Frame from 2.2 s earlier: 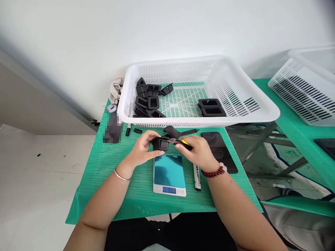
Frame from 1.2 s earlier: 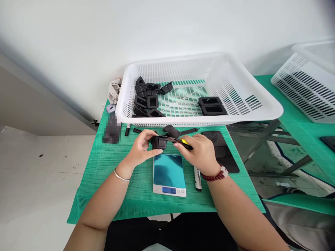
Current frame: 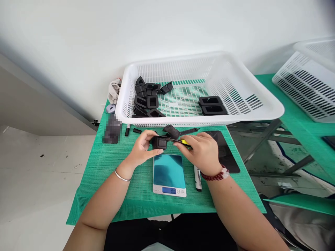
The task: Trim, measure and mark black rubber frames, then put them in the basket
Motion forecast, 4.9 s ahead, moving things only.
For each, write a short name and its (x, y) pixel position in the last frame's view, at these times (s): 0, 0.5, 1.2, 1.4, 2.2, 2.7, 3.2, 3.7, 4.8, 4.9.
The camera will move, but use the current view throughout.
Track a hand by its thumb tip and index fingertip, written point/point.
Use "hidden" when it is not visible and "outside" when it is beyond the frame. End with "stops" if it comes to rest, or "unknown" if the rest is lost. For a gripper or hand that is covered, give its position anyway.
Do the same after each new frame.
black rubber frame: (160, 143) (158, 142) (159, 144) (155, 144) (153, 138) stops
left hand: (163, 151)/(157, 138) (162, 150)/(156, 136) (163, 152)/(157, 137) (163, 154)/(157, 137) (152, 136)/(152, 132) stops

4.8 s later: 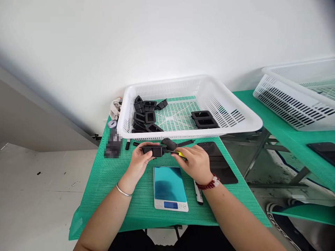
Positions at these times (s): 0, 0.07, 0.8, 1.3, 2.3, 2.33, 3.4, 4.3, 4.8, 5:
left hand: (153, 151)/(152, 144) (152, 151)/(151, 144) (146, 145)/(152, 143) (152, 150)/(161, 147) (152, 150)/(161, 146) (152, 150)/(161, 147) (150, 149)/(156, 147) stops

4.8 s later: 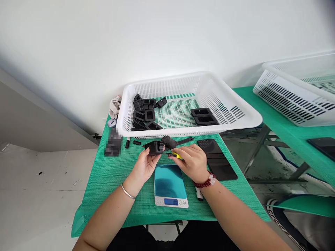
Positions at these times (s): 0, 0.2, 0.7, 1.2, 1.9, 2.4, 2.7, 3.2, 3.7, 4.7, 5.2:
black rubber frame: (156, 148) (156, 148) (155, 148) (155, 148) (153, 148) (152, 150) (145, 142) (144, 144) (142, 145) (133, 145) (137, 147)
yellow utility knife: (178, 156) (178, 156) (177, 155) (178, 155) (178, 155) (179, 155) (180, 149) (169, 159) stops
black caliper: (176, 144) (176, 144) (176, 144) (176, 144) (176, 144) (176, 144) (176, 144) (176, 144) (169, 146) (165, 141) (167, 148)
left hand: (149, 147)/(155, 143) (149, 147)/(155, 144) (148, 147)/(155, 143) (149, 147)/(155, 143) (148, 147)/(152, 144) (151, 149)/(152, 140) (138, 140)/(140, 140) (133, 138)/(142, 135) (133, 139)/(141, 136) (125, 141)/(132, 138) (131, 144)/(137, 141)
right hand: (169, 156)/(172, 152) (169, 155)/(173, 151) (169, 154)/(173, 152) (170, 154)/(173, 151) (169, 156)/(173, 153) (170, 154)/(174, 151) (171, 149)/(176, 148) (160, 162)/(166, 155) (173, 150)/(172, 148) (171, 151)/(168, 146) (172, 152)/(173, 145)

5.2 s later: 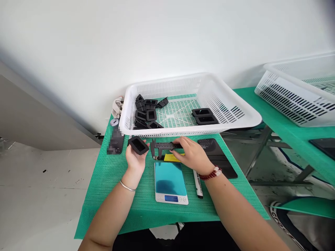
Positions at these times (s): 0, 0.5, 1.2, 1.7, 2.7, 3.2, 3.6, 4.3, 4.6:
black rubber frame: (139, 145) (148, 149) (150, 150) (148, 150) (150, 151) (148, 149) (146, 145) stops
black caliper: (167, 146) (162, 148) (163, 157) (165, 153) (162, 156) (161, 155) (164, 151) (161, 150) (159, 150)
left hand: (133, 142)/(139, 139) (142, 140)/(150, 140) (145, 143)/(151, 139) (143, 143)/(148, 139) (145, 144)/(153, 141) (141, 142)/(151, 139) (133, 143)/(144, 135) (134, 141)/(144, 137) (136, 141)/(145, 138)
right hand: (172, 150)/(173, 144) (171, 151)/(170, 146) (165, 161)/(170, 154) (168, 156)/(175, 152) (170, 157)/(170, 151) (167, 157)/(169, 151) (169, 153)/(171, 151) (168, 154)/(171, 140) (169, 155)/(168, 142)

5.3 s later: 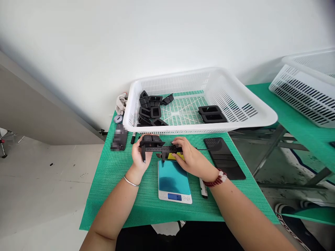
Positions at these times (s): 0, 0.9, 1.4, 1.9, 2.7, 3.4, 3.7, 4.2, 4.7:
black caliper: (163, 149) (171, 139) (172, 138) (174, 141) (176, 138) stops
left hand: (140, 139)/(152, 135) (134, 138)/(148, 134) (137, 146)/(146, 133) (151, 153)/(150, 134) (146, 149)/(148, 133) (145, 148)/(148, 134) (145, 148)/(149, 134) (143, 146)/(151, 133) (135, 138)/(154, 137)
right hand: (175, 153)/(172, 145) (179, 148)/(182, 138) (180, 147)/(184, 138) (179, 148)/(184, 140) (181, 146)/(188, 137) (181, 146)/(188, 143) (180, 147)/(189, 146) (179, 148)/(189, 146) (180, 147)/(187, 142)

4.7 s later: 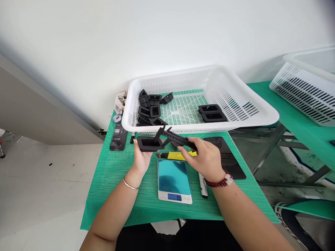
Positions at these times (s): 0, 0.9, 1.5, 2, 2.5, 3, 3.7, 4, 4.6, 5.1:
black rubber frame: (150, 144) (146, 143) (148, 145) (148, 150) (149, 151) (151, 151) (166, 155) (168, 153) (150, 149) (146, 149)
black caliper: (176, 139) (173, 140) (175, 140) (172, 145) (174, 145) (173, 145) (180, 138) (174, 141) (188, 135) (169, 143)
left hand: (134, 138)/(154, 137) (130, 137)/(150, 140) (141, 136)/(147, 141) (148, 139)/(150, 143) unknown
right hand: (181, 147)/(187, 141) (179, 147)/(186, 145) (180, 148)/(184, 143) (178, 150)/(184, 148) (178, 150)/(186, 149) (178, 150)/(184, 147) (183, 146)/(188, 146) (179, 148)/(183, 144) (187, 143)/(192, 141) (181, 144)/(171, 135)

